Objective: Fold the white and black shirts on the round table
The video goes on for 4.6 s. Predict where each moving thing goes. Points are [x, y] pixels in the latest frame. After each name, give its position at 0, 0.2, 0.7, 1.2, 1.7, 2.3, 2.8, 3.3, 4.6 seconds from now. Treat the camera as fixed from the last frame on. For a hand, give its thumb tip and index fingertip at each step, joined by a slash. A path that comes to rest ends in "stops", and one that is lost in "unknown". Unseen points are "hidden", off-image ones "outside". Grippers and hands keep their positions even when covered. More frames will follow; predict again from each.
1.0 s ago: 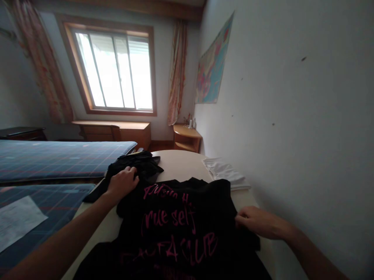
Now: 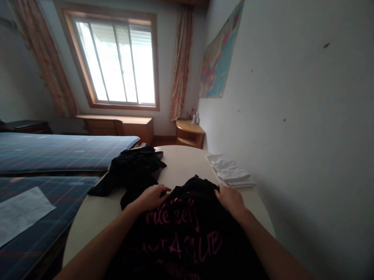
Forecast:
left hand: [169, 195]/[172, 193] [168, 192]/[170, 194] [165, 188]/[166, 185] [177, 209]/[178, 210] [176, 203]/[179, 197] [145, 186]/[147, 184] [130, 139]/[124, 137] [162, 171]/[160, 167] [176, 185]/[175, 179]
right hand: [217, 190]/[219, 192] [217, 189]/[216, 189] [217, 191]/[217, 184] [209, 197]/[208, 190] [220, 190]/[217, 186] [224, 188]/[226, 180] [215, 165]/[216, 166] [195, 181]/[195, 165] outside

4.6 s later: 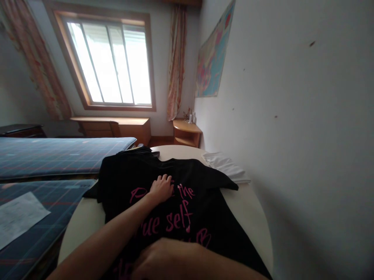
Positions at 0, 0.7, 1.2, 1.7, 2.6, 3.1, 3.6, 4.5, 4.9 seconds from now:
black T-shirt with pink lettering: [172, 232] [173, 228] [173, 226] [173, 226] [174, 225] [172, 221] [171, 221] stops
left hand: [172, 184]/[171, 178] [176, 187]/[173, 178] [176, 186]/[174, 176] [176, 185]/[173, 176] [176, 185]/[174, 175] [176, 184]/[174, 175] [176, 184]/[174, 175] [179, 187]/[176, 175] [172, 178]/[170, 172]
right hand: outside [218, 159]/[219, 160] [206, 147]/[209, 148] [196, 185]/[197, 171] [195, 174]/[189, 166] [198, 159]/[198, 160] [197, 158]/[196, 158] [181, 161]/[184, 161] [178, 163]/[183, 158]

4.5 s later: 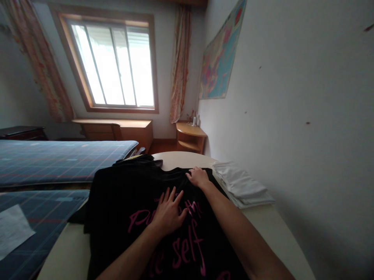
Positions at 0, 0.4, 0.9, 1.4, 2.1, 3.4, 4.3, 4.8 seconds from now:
black T-shirt with pink lettering: [178, 249] [177, 250] [177, 255] [176, 256] [176, 260] [178, 264] [172, 270] [166, 270]
left hand: [187, 209]/[182, 191] [178, 197]/[174, 188] [176, 196]/[175, 188] [179, 201]/[178, 191] [187, 212]/[191, 197] [190, 212]/[195, 201] [184, 188]/[186, 178] [176, 191]/[179, 182]
right hand: [187, 173]/[190, 172] [184, 174]/[189, 168] [193, 188]/[198, 183] [192, 195]/[190, 192] [221, 207]/[208, 197] [224, 200]/[223, 200] [209, 247]/[206, 235] [203, 241]/[196, 235]

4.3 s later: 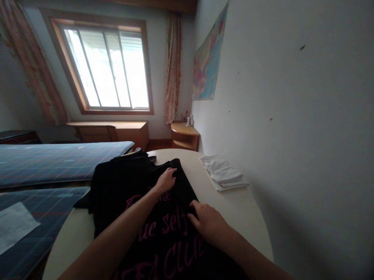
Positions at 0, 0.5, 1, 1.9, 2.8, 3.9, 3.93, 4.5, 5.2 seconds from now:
black T-shirt with pink lettering: [162, 236] [157, 237] [157, 235] [175, 230] [173, 227] [173, 221] [173, 222] [173, 223] [175, 215]
left hand: [174, 178]/[176, 169] [167, 180]/[170, 172] [175, 178]/[185, 174] [198, 179]/[196, 171] [173, 184]/[174, 178] [176, 176]/[176, 172] [175, 175]/[175, 172] [176, 180]/[172, 173] [178, 186]/[174, 178]
right hand: [190, 215]/[189, 209] [186, 213]/[181, 210] [189, 210]/[191, 207] [209, 206]/[210, 196] [177, 169]/[180, 163] [182, 167]/[188, 161] [181, 168]/[188, 163] [180, 175]/[185, 170] [182, 179]/[184, 174]

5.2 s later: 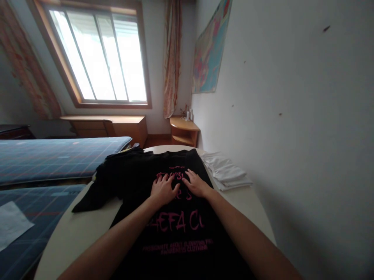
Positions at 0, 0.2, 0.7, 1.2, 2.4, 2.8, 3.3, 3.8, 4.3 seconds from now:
black T-shirt with pink lettering: [175, 216] [175, 219] [173, 228] [169, 231] [168, 220] [170, 223] [169, 222] [173, 224] [179, 226]
left hand: [179, 185]/[174, 177] [177, 191]/[173, 178] [192, 204]/[200, 193] [190, 203]/[190, 197] outside outside outside/[239, 265] outside [269, 279]/[260, 278]
right hand: [183, 179]/[185, 172] [189, 196]/[190, 187] [208, 253]/[201, 226] outside [209, 194]/[207, 187] [213, 193]/[210, 190] [215, 195]/[210, 191] [218, 195]/[215, 190] [220, 197]/[219, 194]

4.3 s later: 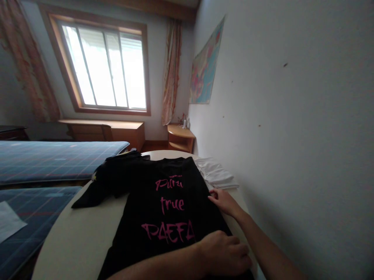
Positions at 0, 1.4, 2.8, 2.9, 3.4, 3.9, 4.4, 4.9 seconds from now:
left hand: [244, 262]/[237, 262] [121, 178]/[117, 173] [153, 201]/[165, 193] [155, 200]/[165, 194] [135, 187]/[137, 182] [139, 194]/[152, 187] [146, 190]/[153, 187] [137, 187]/[140, 181]
right hand: [209, 197]/[208, 195] [178, 179]/[182, 175] [165, 191]/[158, 180] [164, 192]/[155, 183] [164, 190]/[160, 191] [155, 167]/[158, 163] [160, 158]/[160, 160] [158, 169]/[158, 163]

